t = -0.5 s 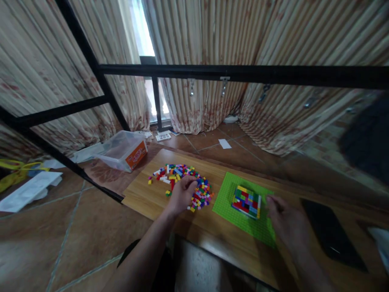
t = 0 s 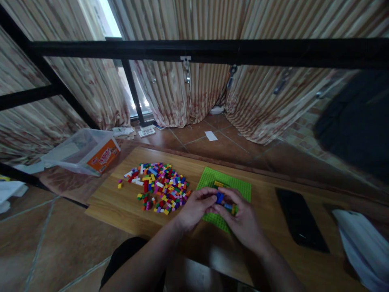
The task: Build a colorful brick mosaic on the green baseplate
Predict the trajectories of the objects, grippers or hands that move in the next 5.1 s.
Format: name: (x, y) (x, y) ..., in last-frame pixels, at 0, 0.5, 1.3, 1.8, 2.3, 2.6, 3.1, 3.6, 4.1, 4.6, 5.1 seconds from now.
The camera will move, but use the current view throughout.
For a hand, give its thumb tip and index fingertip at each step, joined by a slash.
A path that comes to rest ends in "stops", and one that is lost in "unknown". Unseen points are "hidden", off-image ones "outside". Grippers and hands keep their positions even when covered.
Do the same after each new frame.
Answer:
blue brick: (220, 198) (250, 187) (231, 187) (222, 190) stops
left hand: (221, 198)/(220, 195) (213, 179)/(216, 177) (217, 198)/(218, 184) (213, 194)/(218, 184) (217, 188)/(223, 187) (220, 187)/(224, 190) stops
right hand: (219, 205)/(218, 190) (245, 191)/(243, 180) (235, 191)/(232, 187) (229, 193)/(224, 189) stops

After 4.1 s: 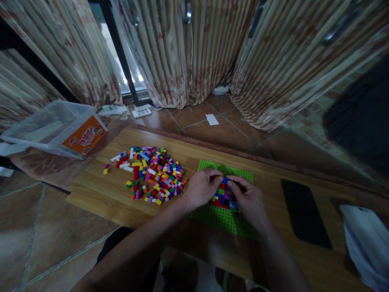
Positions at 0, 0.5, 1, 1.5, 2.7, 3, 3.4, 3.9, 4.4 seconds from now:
left hand: (221, 178)/(226, 179) (221, 177)/(225, 181) (221, 177)/(224, 181) (220, 177)/(224, 181) (214, 175)/(222, 176) (220, 175)/(220, 184) (221, 175)/(225, 180) (220, 175)/(221, 183) (176, 155)/(179, 156)

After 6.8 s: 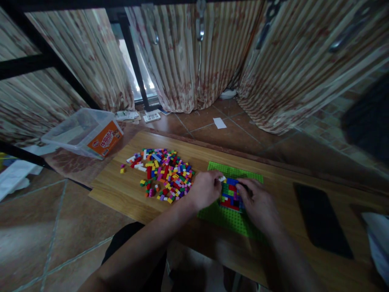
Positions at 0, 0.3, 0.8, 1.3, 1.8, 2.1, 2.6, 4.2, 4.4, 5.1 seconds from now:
left hand: (218, 182)/(225, 181) (225, 182)/(226, 183) (229, 181)/(228, 182) (225, 181)/(229, 184) (227, 181)/(230, 183) (226, 182)/(231, 182) (225, 177)/(229, 183) (227, 179)/(230, 182) stops
right hand: (238, 185)/(235, 182) (238, 185)/(235, 182) (238, 185)/(234, 182) (238, 185)/(234, 182) (238, 185)/(234, 181) (238, 185)/(233, 182) (247, 183)/(241, 178) (246, 185)/(240, 184) (249, 184)/(245, 181) unknown

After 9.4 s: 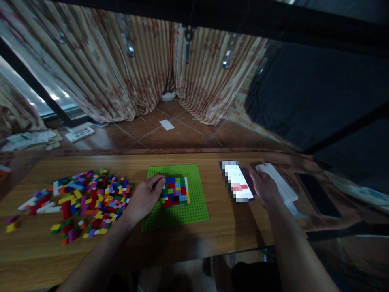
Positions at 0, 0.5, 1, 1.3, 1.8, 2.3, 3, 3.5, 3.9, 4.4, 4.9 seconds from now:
long red brick: hidden hidden hidden hidden hidden hidden hidden hidden hidden (161, 191) (183, 177)
left hand: (166, 180)/(168, 181) (165, 180)/(169, 183) (164, 185)/(168, 184) (165, 190)/(168, 186) (165, 190)/(168, 186) (166, 191)/(168, 185) (90, 193)/(87, 198) (94, 203)/(88, 207) (123, 192)/(125, 194) (163, 193)/(165, 186) (157, 186)/(159, 183)
right hand: (250, 171)/(250, 175) (238, 167)/(237, 164) (188, 180)/(186, 178) (184, 181)/(183, 178) (178, 186)/(175, 181) (176, 190)/(175, 183) (175, 190)/(176, 182) (182, 185)/(183, 180) (186, 179)/(185, 175) (167, 200)/(165, 190) (185, 183)/(186, 177)

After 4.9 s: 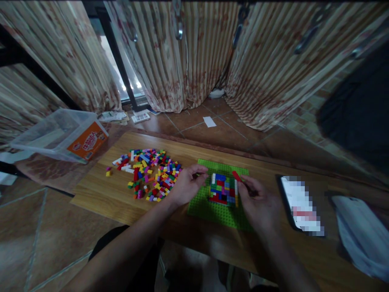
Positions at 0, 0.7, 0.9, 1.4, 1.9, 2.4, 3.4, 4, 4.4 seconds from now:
long red brick: (236, 176) (228, 184) stops
left hand: (209, 177)/(210, 174) (208, 180)/(211, 180) (206, 180)/(209, 179) (206, 180)/(209, 181) (206, 181)/(210, 181) (206, 181)/(210, 182) (206, 182)/(210, 182) (208, 184)/(212, 184) (208, 185)/(212, 185)
right hand: (239, 183)/(238, 178) (224, 189)/(226, 179) (229, 187)/(233, 176) (225, 191)/(227, 176) (227, 191)/(227, 172) (225, 192)/(224, 176) stops

